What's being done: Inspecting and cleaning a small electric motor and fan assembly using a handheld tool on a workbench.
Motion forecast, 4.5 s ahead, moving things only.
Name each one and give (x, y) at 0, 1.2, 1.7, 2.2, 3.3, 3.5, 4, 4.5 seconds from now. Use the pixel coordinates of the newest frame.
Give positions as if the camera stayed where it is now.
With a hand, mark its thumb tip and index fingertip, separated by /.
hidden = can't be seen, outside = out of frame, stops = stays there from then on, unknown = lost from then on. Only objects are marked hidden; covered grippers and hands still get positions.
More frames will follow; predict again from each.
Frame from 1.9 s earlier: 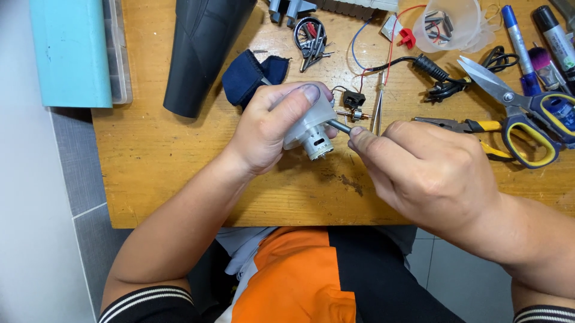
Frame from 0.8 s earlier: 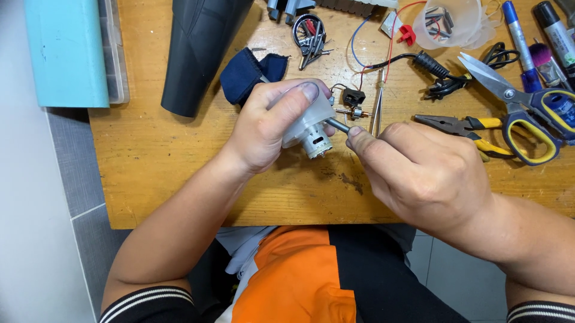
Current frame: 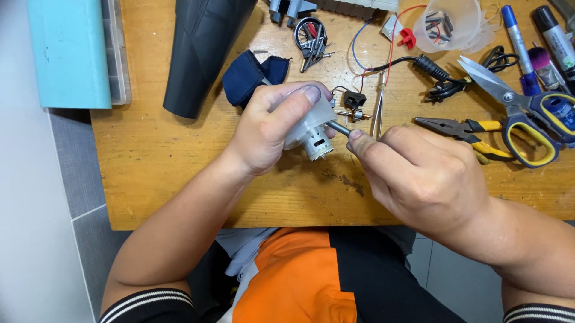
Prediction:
translucent fan housing with motor: (309, 121) (318, 139) (317, 115) (319, 133) (319, 150) (318, 148) (316, 139) (317, 136)
dark gray precision screwdriver: (344, 130) (384, 158) (369, 142) (377, 156) (380, 173) (380, 172) (377, 165) (377, 161)
left hand: (315, 94)/(331, 100) (334, 183)/(326, 90) (342, 147)/(335, 86) (351, 172)/(345, 105) (338, 199)/(351, 123) (337, 197)/(350, 120) (335, 181)/(349, 116) (337, 179)/(346, 109)
right hand: (364, 141)/(359, 140) (382, 160)/(393, 161) (370, 150)/(382, 150) (374, 164)/(388, 160) (376, 182)/(388, 172) (379, 183)/(387, 172) (375, 166)/(384, 165) (372, 166)/(385, 161)

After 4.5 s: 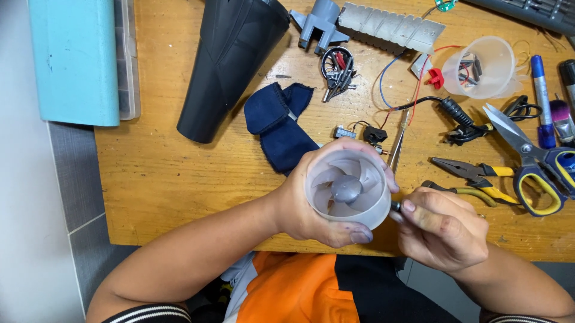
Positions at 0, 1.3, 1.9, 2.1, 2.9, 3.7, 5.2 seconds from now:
translucent fan housing with motor: (348, 188) (328, 136) (331, 135) (334, 136) (362, 156) (353, 141) (388, 166)
dark gray precision screwdriver: (396, 206) (410, 186) (406, 187) (405, 189) (414, 183) (446, 195) (461, 136)
left hand: (367, 240)/(380, 164) (304, 94)/(352, 109) (311, 93)/(357, 113) (316, 98)/(356, 109) (364, 140)/(373, 150) (339, 119)/(365, 122) (316, 298)/(312, 240)
right hand: (390, 210)/(405, 209) (415, 203)/(417, 179) (415, 207)/(413, 195) (412, 208)/(410, 196) (425, 200)/(417, 188) (458, 216)/(441, 211) (417, 187)/(442, 156)

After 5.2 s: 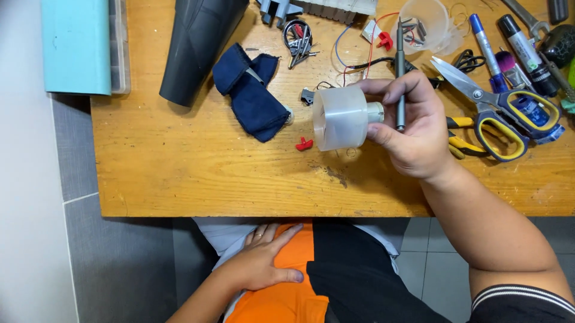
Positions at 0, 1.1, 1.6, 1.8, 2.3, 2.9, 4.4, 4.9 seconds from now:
translucent fan housing with motor: (344, 117) (342, 124) (341, 133) (334, 127) (321, 117) (330, 145) (304, 102) (309, 115)
dark gray precision screwdriver: (400, 76) (429, 88) (431, 104) (441, 109) (443, 135) (354, 112) (428, 129) (423, 169)
left hand: (304, 275)/(300, 224) (349, 161)/(355, 90) (343, 156)/(347, 102) (350, 168)/(341, 90) (342, 151)/(326, 85) (340, 166)/(340, 105) (323, 146)/(298, 74) (339, 159)/(306, 91)
right hand: (371, 131)/(390, 101) (353, 147)/(374, 110) (345, 156)/(374, 139) (359, 166)/(393, 118) (446, 153)/(451, 131) (339, 158)/(342, 122) (419, 152)/(413, 140) (448, 190)/(428, 167)

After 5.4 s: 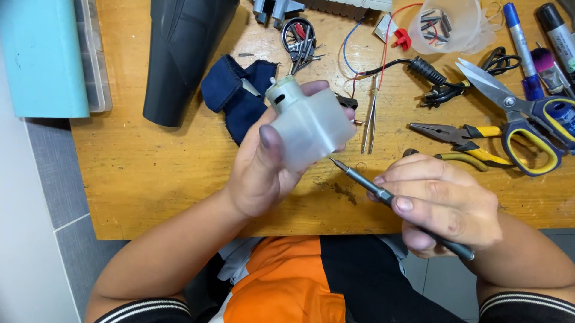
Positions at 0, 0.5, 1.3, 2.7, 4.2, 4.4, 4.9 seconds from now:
translucent fan housing with motor: (309, 124) (329, 128) (327, 128) (329, 140) (332, 142) (331, 139) (333, 146)
dark gray precision screwdriver: (399, 206) (409, 194) (400, 194) (459, 189) (431, 200) (432, 202) (467, 164)
left hand: (266, 136)/(324, 89) (289, 112)/(343, 114) (284, 103)/(346, 110) (353, 179)/(338, 105) (361, 159)/(335, 110) (356, 157)/(316, 93) (353, 156)/(332, 106)
right hand: (412, 241)/(397, 205) (405, 222)/(397, 172) (406, 223)/(389, 181) (492, 229)/(462, 185) (419, 226)/(428, 185) (404, 216)/(422, 183) (448, 151)/(448, 155)

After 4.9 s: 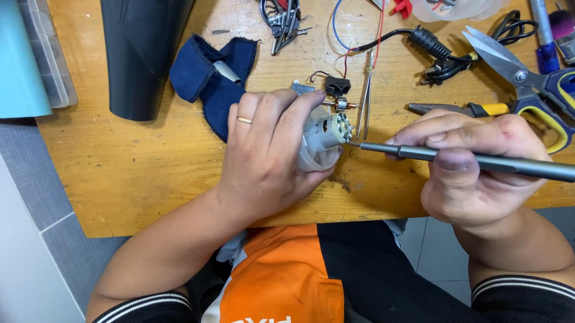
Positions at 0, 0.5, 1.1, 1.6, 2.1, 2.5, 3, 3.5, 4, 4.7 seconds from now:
translucent fan housing with motor: (322, 138) (321, 139) (309, 132) (317, 141) (307, 123) (309, 125) (309, 128) (298, 136) stops
dark gray precision screwdriver: (467, 160) (458, 182) (434, 164) (402, 131) (369, 152) (371, 149) (389, 159) (386, 160) (375, 158) (351, 150)
left hand: (343, 148)/(318, 94) (349, 157)/(319, 96) (341, 179)/(297, 122) (328, 161)/(322, 128) (309, 144)/(313, 94) (309, 144)/(315, 92) (312, 147)/(320, 96) (337, 165)/(306, 115) (336, 166)/(304, 114) (338, 168)/(306, 127)
right hand: (446, 146)/(446, 147) (445, 191)/(437, 162) (434, 207)/(429, 170) (409, 152)/(399, 141) (382, 169)/(379, 151) (384, 164)/(382, 145) (392, 163)/(382, 139) (384, 171)/(380, 146) (374, 169)/(374, 153) (355, 164)/(359, 155)

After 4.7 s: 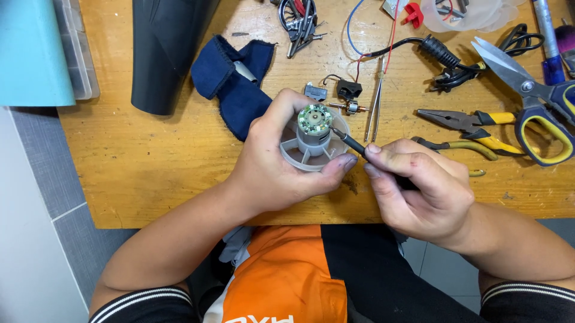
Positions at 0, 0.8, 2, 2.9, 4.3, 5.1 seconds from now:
translucent fan housing with motor: (313, 136) (310, 127) (313, 133) (309, 130) stops
dark gray precision screwdriver: (363, 151) (386, 153) (371, 147) (367, 145) (357, 139) (351, 135)
left hand: (352, 166)/(323, 125) (346, 149)/(315, 117) (342, 152)/(309, 115) (332, 146)/(303, 111) (335, 141)/(307, 104) (336, 140)/(300, 106)
right hand: (367, 164)/(371, 155) (389, 161)/(387, 146) (383, 163)/(378, 149) (371, 157)/(370, 144) (368, 151)/(367, 145) (363, 149)/(360, 140)

